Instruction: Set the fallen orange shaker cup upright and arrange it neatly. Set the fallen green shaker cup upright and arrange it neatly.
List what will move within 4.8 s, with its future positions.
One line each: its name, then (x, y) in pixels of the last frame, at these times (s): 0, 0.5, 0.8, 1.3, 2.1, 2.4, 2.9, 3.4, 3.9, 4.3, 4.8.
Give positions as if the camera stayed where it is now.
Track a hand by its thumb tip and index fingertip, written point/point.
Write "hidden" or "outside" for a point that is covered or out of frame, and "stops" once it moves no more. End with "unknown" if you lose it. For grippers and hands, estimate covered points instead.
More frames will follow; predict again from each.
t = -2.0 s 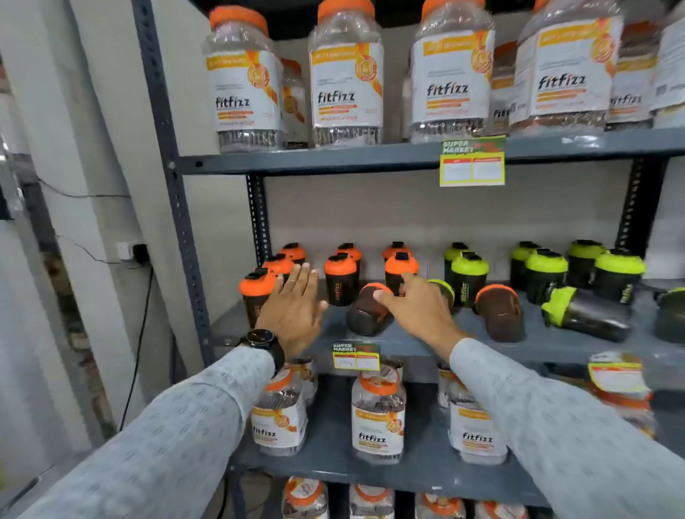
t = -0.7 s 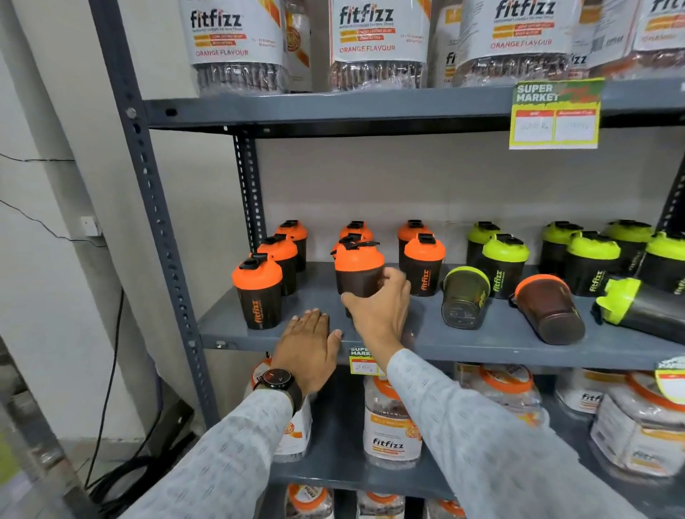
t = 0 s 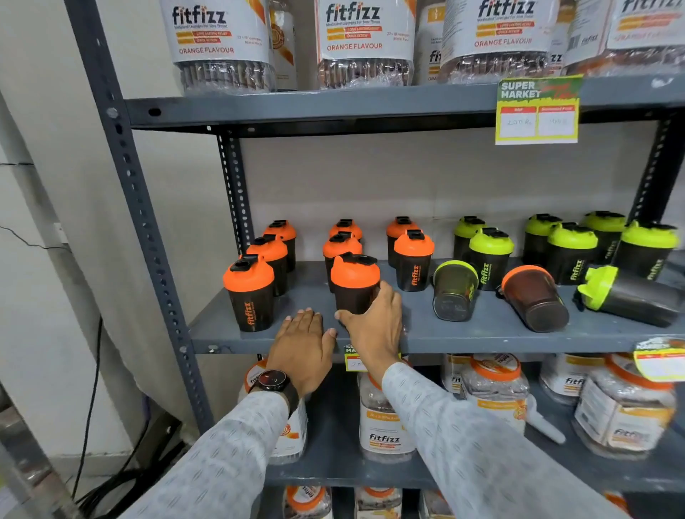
black shaker cup with orange lid: (534, 297) (534, 297) (534, 297) (537, 298) (441, 248) (415, 270) (407, 277) stops
black shaker cup with green lid: (454, 290) (454, 290) (454, 290) (454, 290) (454, 290) (454, 290) (454, 290) (464, 290) (476, 275) (536, 267) (519, 278)
left hand: (331, 329)/(318, 312) (409, 338)/(400, 309) (434, 318)/(412, 303) (434, 325)/(409, 310) (420, 341)/(403, 316) (416, 341)/(401, 313) (417, 341)/(401, 314) (443, 340)/(424, 317) (448, 339)/(430, 320) (485, 330)/(464, 312) (485, 332)/(464, 311)
right hand: (336, 311)/(379, 280) (447, 286)/(460, 258) (537, 275)/(542, 257) (515, 286)/(533, 292) (424, 252)/(459, 225) (396, 280)/(437, 248) (395, 294)/(432, 252) (455, 267)/(479, 275) (460, 270)/(482, 274) (509, 274)/(554, 271) (495, 304)/(545, 291)

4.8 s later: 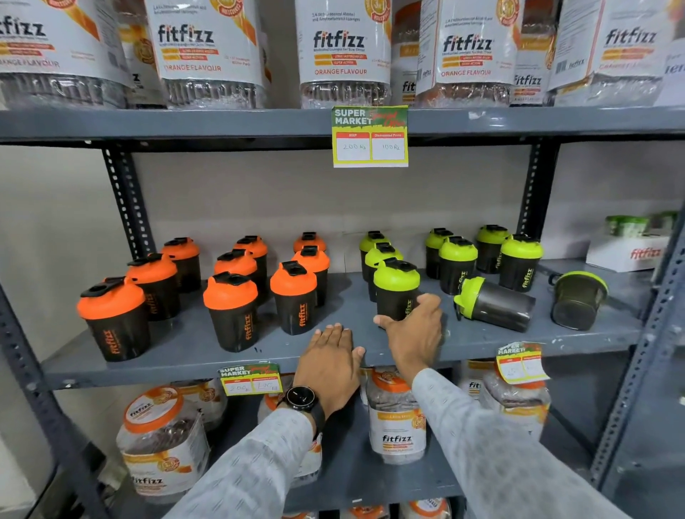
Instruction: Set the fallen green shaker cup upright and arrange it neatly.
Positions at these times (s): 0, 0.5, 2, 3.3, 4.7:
black shaker cup with green lid: (496, 304) (499, 300) (482, 285) (487, 292) (487, 292)
left hand: (359, 347)/(346, 327) (379, 332)/(362, 321) (380, 334)/(364, 320) (470, 339)/(444, 327) (519, 330)/(455, 290)
right hand: (373, 318)/(417, 304) (461, 296)/(476, 277) (449, 306)/(502, 293) (560, 287)/(578, 296) (588, 322)/(620, 289)

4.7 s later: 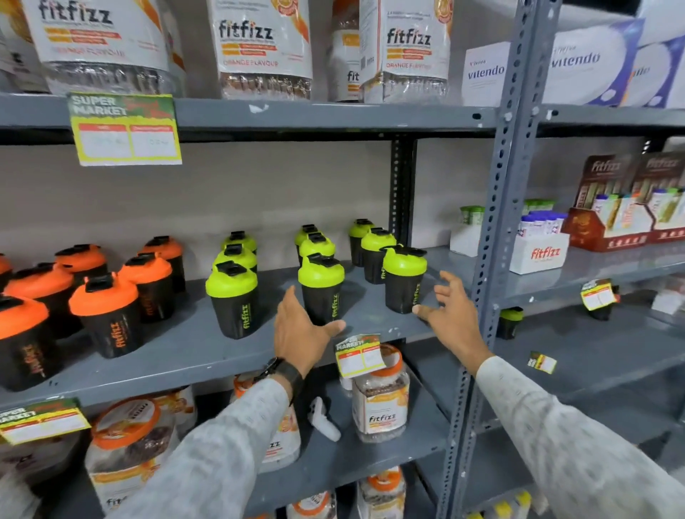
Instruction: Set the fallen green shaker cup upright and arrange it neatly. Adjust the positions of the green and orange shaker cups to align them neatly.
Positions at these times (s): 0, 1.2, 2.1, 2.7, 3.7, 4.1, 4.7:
black shaker cup with orange lid: (108, 315) (108, 315) (108, 315) (108, 315) (108, 311) (124, 313) (125, 315)
black shaker cup with green lid: (321, 289) (340, 285) stops
left hand: (346, 325)/(293, 290) (369, 308)/(328, 282) (361, 305)/(334, 288) (262, 320)/(236, 304) (139, 332)/(73, 315) (140, 340)/(97, 316) (141, 345)/(99, 315)
right hand: (413, 309)/(442, 275) (399, 302)/(434, 274) (396, 300)/(423, 279) (384, 296)/(402, 281) (214, 329)/(250, 301) (209, 333)/(254, 301) (205, 334)/(250, 305)

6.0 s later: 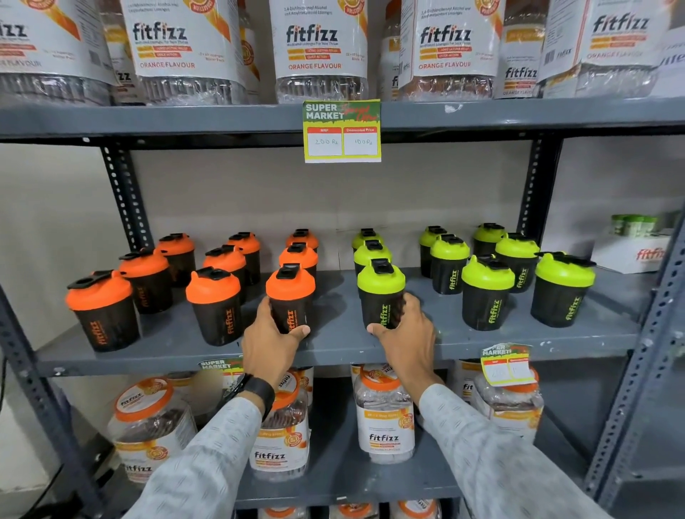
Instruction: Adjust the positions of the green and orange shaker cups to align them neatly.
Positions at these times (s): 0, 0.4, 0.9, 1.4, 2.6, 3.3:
black shaker cup with orange lid: (215, 306) (215, 306) (215, 306) (215, 306) (201, 307) (201, 307)
left hand: (309, 327)/(279, 296) (310, 329)/(270, 292) (169, 338)/(165, 319) (166, 354)/(169, 344) (164, 355)/(169, 343) (160, 353)/(171, 340)
right hand: (366, 328)/(398, 300) (366, 331)/(407, 294) (278, 344)/(287, 330) (203, 340)/(248, 288) (182, 341)/(215, 305) (183, 342)/(216, 307)

